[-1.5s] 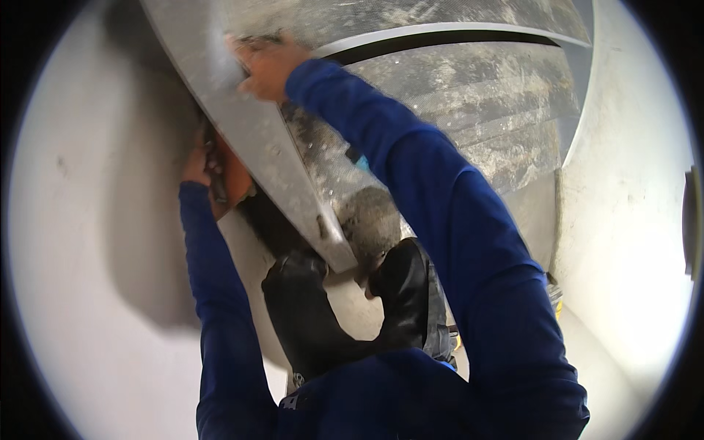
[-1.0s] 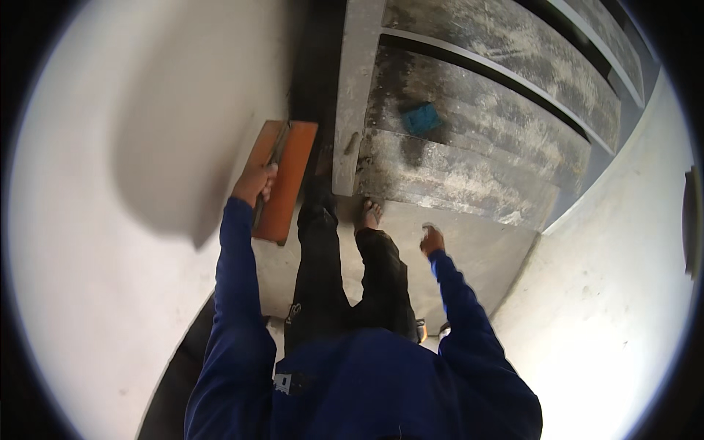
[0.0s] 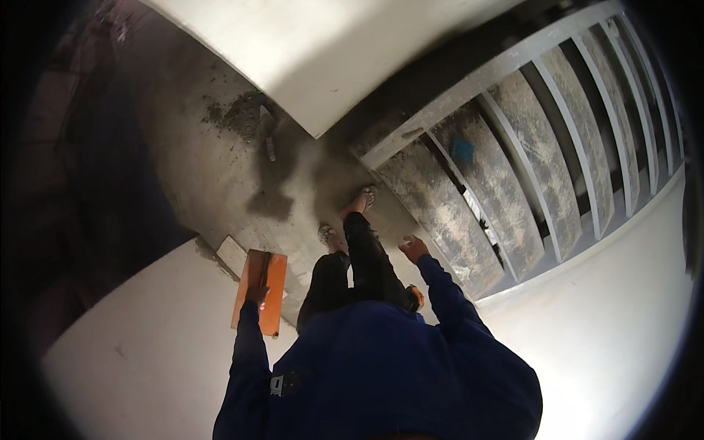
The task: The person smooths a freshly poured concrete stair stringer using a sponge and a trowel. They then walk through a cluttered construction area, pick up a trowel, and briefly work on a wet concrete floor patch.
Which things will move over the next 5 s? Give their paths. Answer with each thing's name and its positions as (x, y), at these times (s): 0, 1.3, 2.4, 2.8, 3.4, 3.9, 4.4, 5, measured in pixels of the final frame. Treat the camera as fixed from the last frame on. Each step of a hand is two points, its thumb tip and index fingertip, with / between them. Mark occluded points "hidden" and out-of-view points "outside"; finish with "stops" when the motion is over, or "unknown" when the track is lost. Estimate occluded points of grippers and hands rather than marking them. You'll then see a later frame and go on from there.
orange rectangular plastering float: (261, 290) (343, 309) (321, 340) (289, 326) (255, 303) (240, 232) (238, 175) (235, 175)
blue sponge: (462, 150) (462, 150) (375, 215) (343, 165) (363, 96) (358, 89) (356, 124) (363, 106)
left hand: (268, 290)/(265, 295) (349, 312)/(338, 316) (323, 333)/(316, 339) (292, 320)/(293, 326) (259, 298)/(255, 300) (241, 240)/(245, 245) (239, 180)/(236, 186) (255, 177)/(252, 173)
right hand: (398, 246)/(403, 236) (461, 187)/(468, 169) (386, 206)/(374, 207) (372, 138)/(356, 141) (401, 75)/(371, 79) (393, 67)/(375, 72) (375, 104)/(371, 101) (379, 93)/(376, 95)

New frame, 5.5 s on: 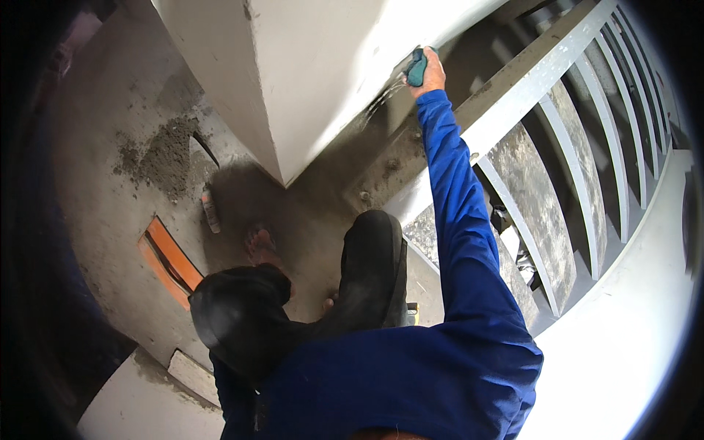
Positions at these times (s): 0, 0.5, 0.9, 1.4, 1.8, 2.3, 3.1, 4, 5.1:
blue sponge: (416, 67) (380, 107) (354, 135) (351, 153) (426, 154) (429, 166) (432, 168) stops
pointed metal trowel: (202, 172) (202, 172) (202, 172) (202, 166) (209, 177) (312, 203) (361, 155) (375, 123) (384, 112)
left hand: (232, 285)/(230, 279) (244, 285)/(241, 281) (245, 251)/(241, 247) (210, 212)/(198, 213) (209, 207)/(198, 211) (283, 247)/(276, 229) (336, 175)/(327, 170) (364, 144)/(362, 139) (367, 142)/(362, 136)
right hand: (428, 48)/(422, 52) (391, 86)/(388, 92) (363, 113)/(361, 120) (363, 130)/(358, 137) (443, 138)/(425, 135) (451, 153)/(423, 142) (458, 160)/(424, 144) stops

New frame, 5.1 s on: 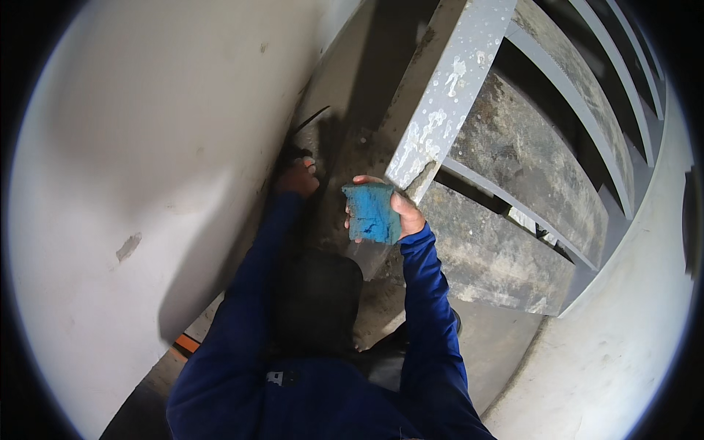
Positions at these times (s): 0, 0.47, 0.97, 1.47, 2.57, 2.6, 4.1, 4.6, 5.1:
blue sponge: (372, 212) (373, 213) (373, 212) (374, 210) (382, 210) (383, 210) (386, 207) (332, 296) (327, 296)
pointed metal trowel: (311, 132) (305, 151) (308, 144) (301, 156) (293, 202) (294, 196) (293, 218) (317, 157) (324, 139)
left hand: (312, 172)/(305, 165) (298, 196)/(295, 190) (305, 179)/(297, 178) (303, 194)/(299, 188) (292, 234)/(285, 228) (293, 234)/(286, 228) (286, 250)/(279, 240) (306, 185)/(299, 180) (310, 169)/(306, 163)
right hand: (399, 196)/(357, 179) (400, 195)/(355, 180) (401, 192)/(357, 179) (402, 187)/(357, 177) (419, 194)/(370, 172) (418, 194)/(369, 173) (419, 190)/(371, 171) (323, 306)/(317, 282) (317, 310)/(316, 284)

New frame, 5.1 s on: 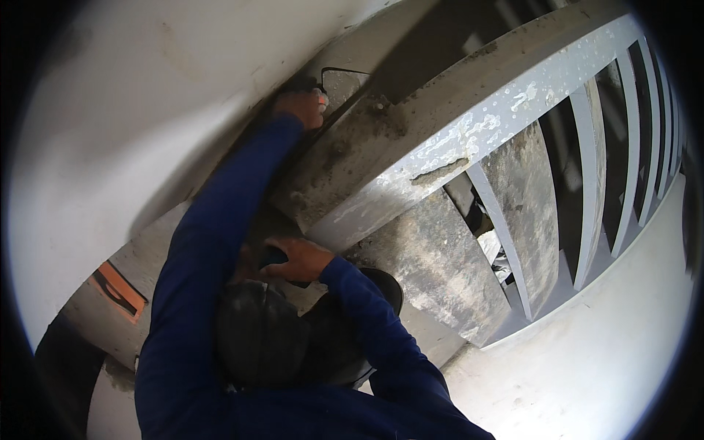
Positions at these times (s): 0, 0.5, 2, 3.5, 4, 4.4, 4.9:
blue sponge: (279, 260) (277, 255) (282, 264) (289, 276) (285, 270) stops
pointed metal trowel: (340, 87) (332, 78) (265, 147) (234, 186) (240, 180) (260, 172) (249, 179)
left hand: (310, 111)/(307, 104) (313, 111)/(308, 104) (251, 186)/(241, 184) (220, 228)/(209, 221) (226, 214)/(216, 205) (236, 204)/(226, 193) (233, 222)/(225, 218)
right hand: (266, 273)/(270, 241) (265, 273)/(271, 239) (273, 278)/(274, 249) (272, 287)/(276, 263) (267, 280)/(275, 256) stops

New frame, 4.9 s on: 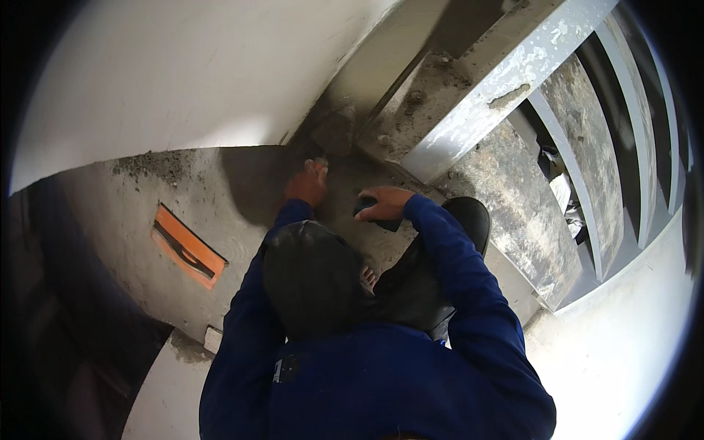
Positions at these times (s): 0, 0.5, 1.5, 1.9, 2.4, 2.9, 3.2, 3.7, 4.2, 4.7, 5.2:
pointed metal trowel: (333, 134) (326, 143) (313, 142) (318, 127) (331, 137) (330, 158) (328, 154) (323, 158) (310, 145) (327, 161) (302, 159)
left hand: (321, 174)/(311, 173) (312, 182)/(300, 180) (310, 177)/(297, 175) (308, 169)/(300, 168) (319, 175)/(308, 174) (313, 193)/(304, 188) (309, 186)/(304, 187) (306, 180)/(303, 187) (301, 184)/(298, 187) (310, 195)/(301, 190) (295, 202)/(284, 191)

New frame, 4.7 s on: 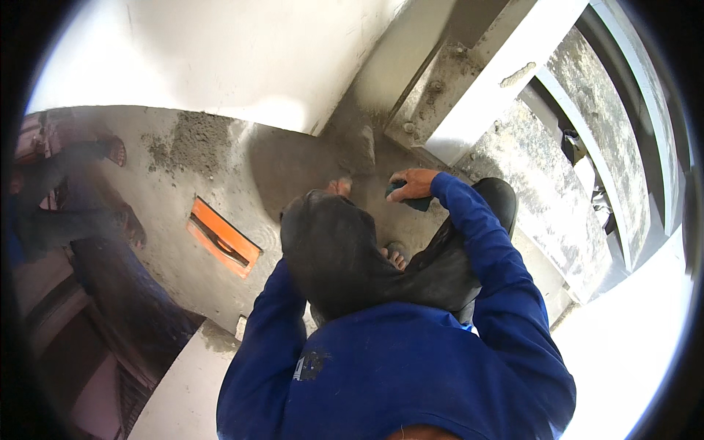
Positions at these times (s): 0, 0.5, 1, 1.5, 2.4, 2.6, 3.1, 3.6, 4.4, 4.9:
pointed metal trowel: (356, 152) (333, 150) (347, 152) (332, 144) (378, 104) (369, 97) (386, 81) (403, 66) (424, 37) (403, 41)
left hand: (342, 184)/(333, 181) (327, 191)/(317, 182) (344, 185)/(337, 182) (332, 177)/(319, 173) (361, 133)/(351, 129) (361, 127)/(350, 123) (374, 109)/(364, 105) (389, 89)/(379, 85) (415, 58)/(406, 56) (402, 66)/(393, 66)

